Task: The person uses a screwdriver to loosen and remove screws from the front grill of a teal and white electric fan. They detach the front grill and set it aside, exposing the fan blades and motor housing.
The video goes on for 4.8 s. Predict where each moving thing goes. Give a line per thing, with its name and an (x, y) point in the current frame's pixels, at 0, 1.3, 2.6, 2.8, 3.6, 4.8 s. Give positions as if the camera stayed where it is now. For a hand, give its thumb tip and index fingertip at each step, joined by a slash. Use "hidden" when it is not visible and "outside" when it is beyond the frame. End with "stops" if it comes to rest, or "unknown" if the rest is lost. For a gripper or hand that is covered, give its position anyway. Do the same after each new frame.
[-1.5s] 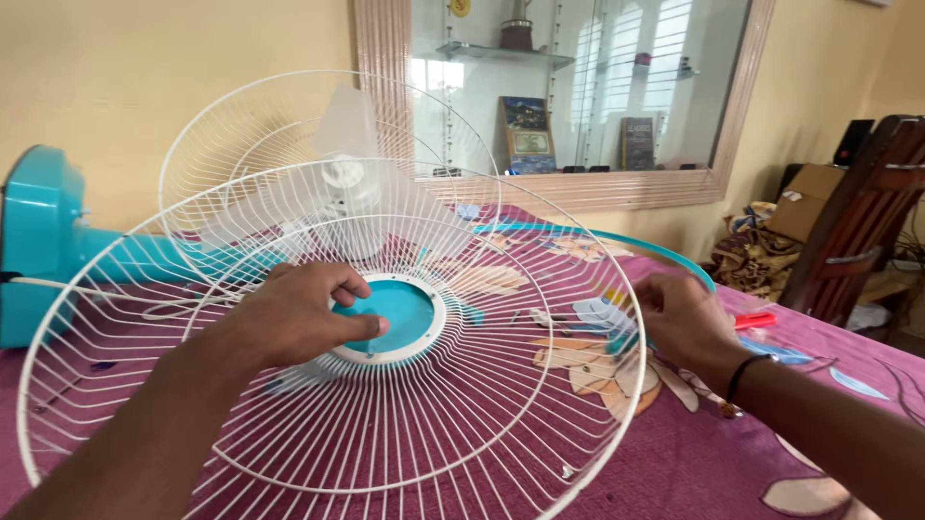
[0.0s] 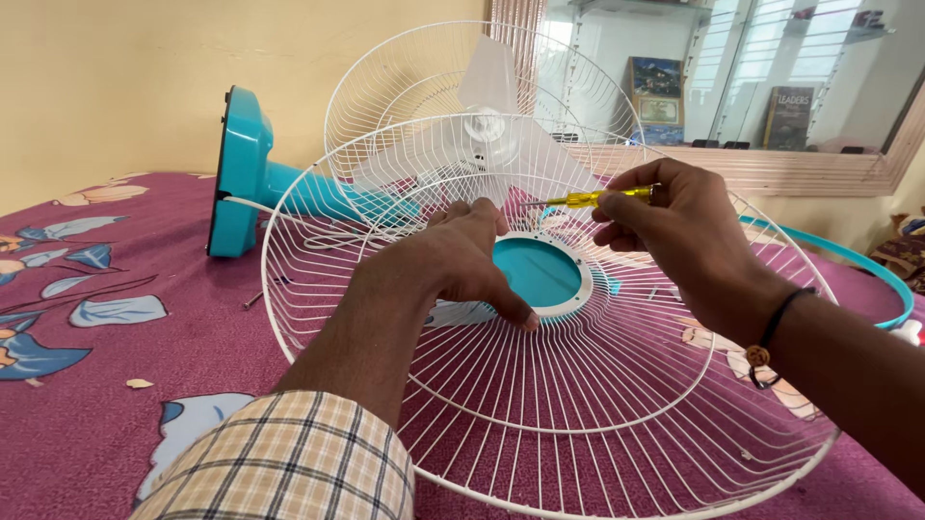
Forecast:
white wire fan grill with teal hub: (532, 276) (526, 278) (527, 278) (526, 277) (523, 280) (521, 292)
yellow-handled screwdriver: (590, 198) (628, 210) (618, 212) (610, 207) (619, 210) (598, 229)
left hand: (532, 330)/(487, 226) (476, 207)/(473, 192) (481, 201)/(478, 186) stops
right hand: (606, 198)/(610, 191) (637, 176)/(646, 195) (611, 179)/(641, 188) (595, 189)/(630, 189) (612, 202)/(631, 167) (600, 229)/(594, 194)

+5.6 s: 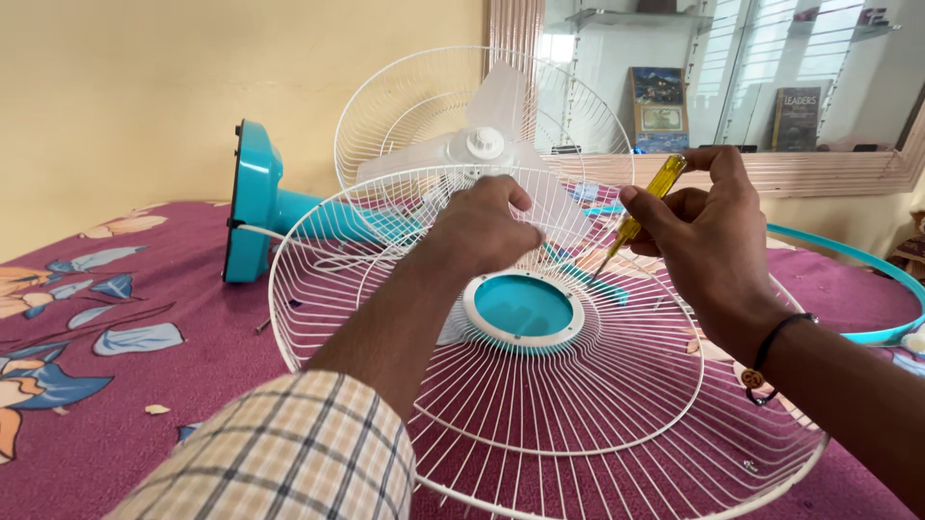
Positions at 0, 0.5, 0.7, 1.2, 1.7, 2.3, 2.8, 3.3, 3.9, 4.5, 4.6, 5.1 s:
yellow-handled screwdriver: (637, 217) (619, 215) (622, 230) (620, 238) (615, 240) (593, 236) (597, 238) (603, 240) (586, 239) (596, 237) (603, 237) (588, 244)
left hand: (537, 240)/(515, 207) (497, 237)/(478, 220) (477, 238)/(459, 221) (497, 244)/(488, 239) (491, 226)/(486, 223) (489, 224)/(482, 226) (487, 227)/(484, 225) (485, 223)/(479, 225) (486, 227)/(481, 229) (487, 230)/(483, 227) (486, 229)/(482, 226) (487, 222)/(484, 223)
right hand: (630, 192)/(674, 167) (614, 195)/(642, 171) (619, 209)/(642, 188) (612, 218)/(653, 195) (605, 224)/(644, 197) (606, 229)/(583, 186) (597, 221)/(584, 183) (594, 229)/(599, 183) (587, 233)/(566, 191) (591, 212)/(587, 202) (592, 212)/(595, 203) (570, 215)/(591, 209)

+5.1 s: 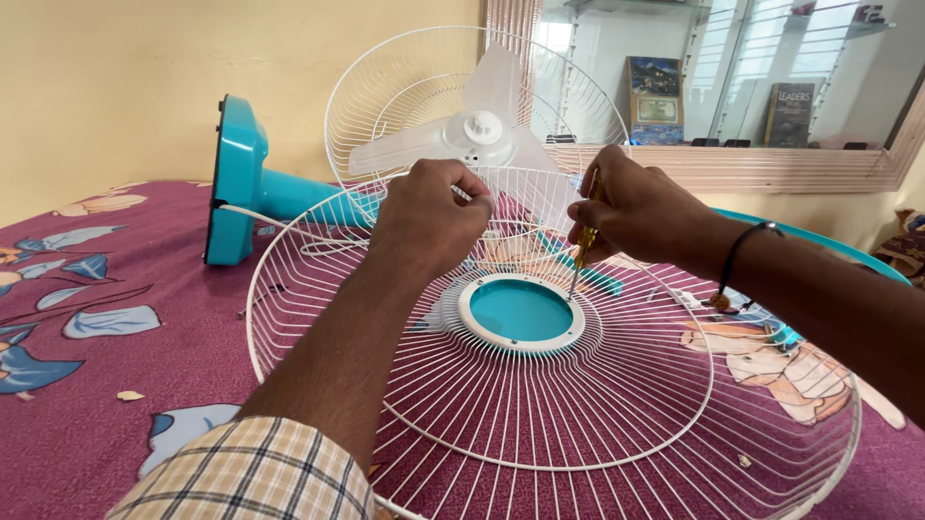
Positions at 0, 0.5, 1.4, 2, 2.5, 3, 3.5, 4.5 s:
yellow-handled screwdriver: (585, 234) (571, 236) (627, 196) (615, 225) (609, 231) (598, 233) (602, 234) (587, 235)
left hand: (483, 207)/(480, 209) (483, 208)/(478, 210) (491, 215)/(488, 217) (485, 222)/(479, 223) (485, 225)/(478, 224) (486, 227)/(479, 224) (486, 223)/(480, 221) (489, 234)/(478, 233)
right hand: (569, 204)/(589, 198) (562, 222)/(559, 216) (625, 159)/(632, 177) (602, 197)/(621, 205) (598, 205)/(619, 213) (580, 215)/(612, 213) (584, 211)/(618, 209) (569, 212)/(584, 214)

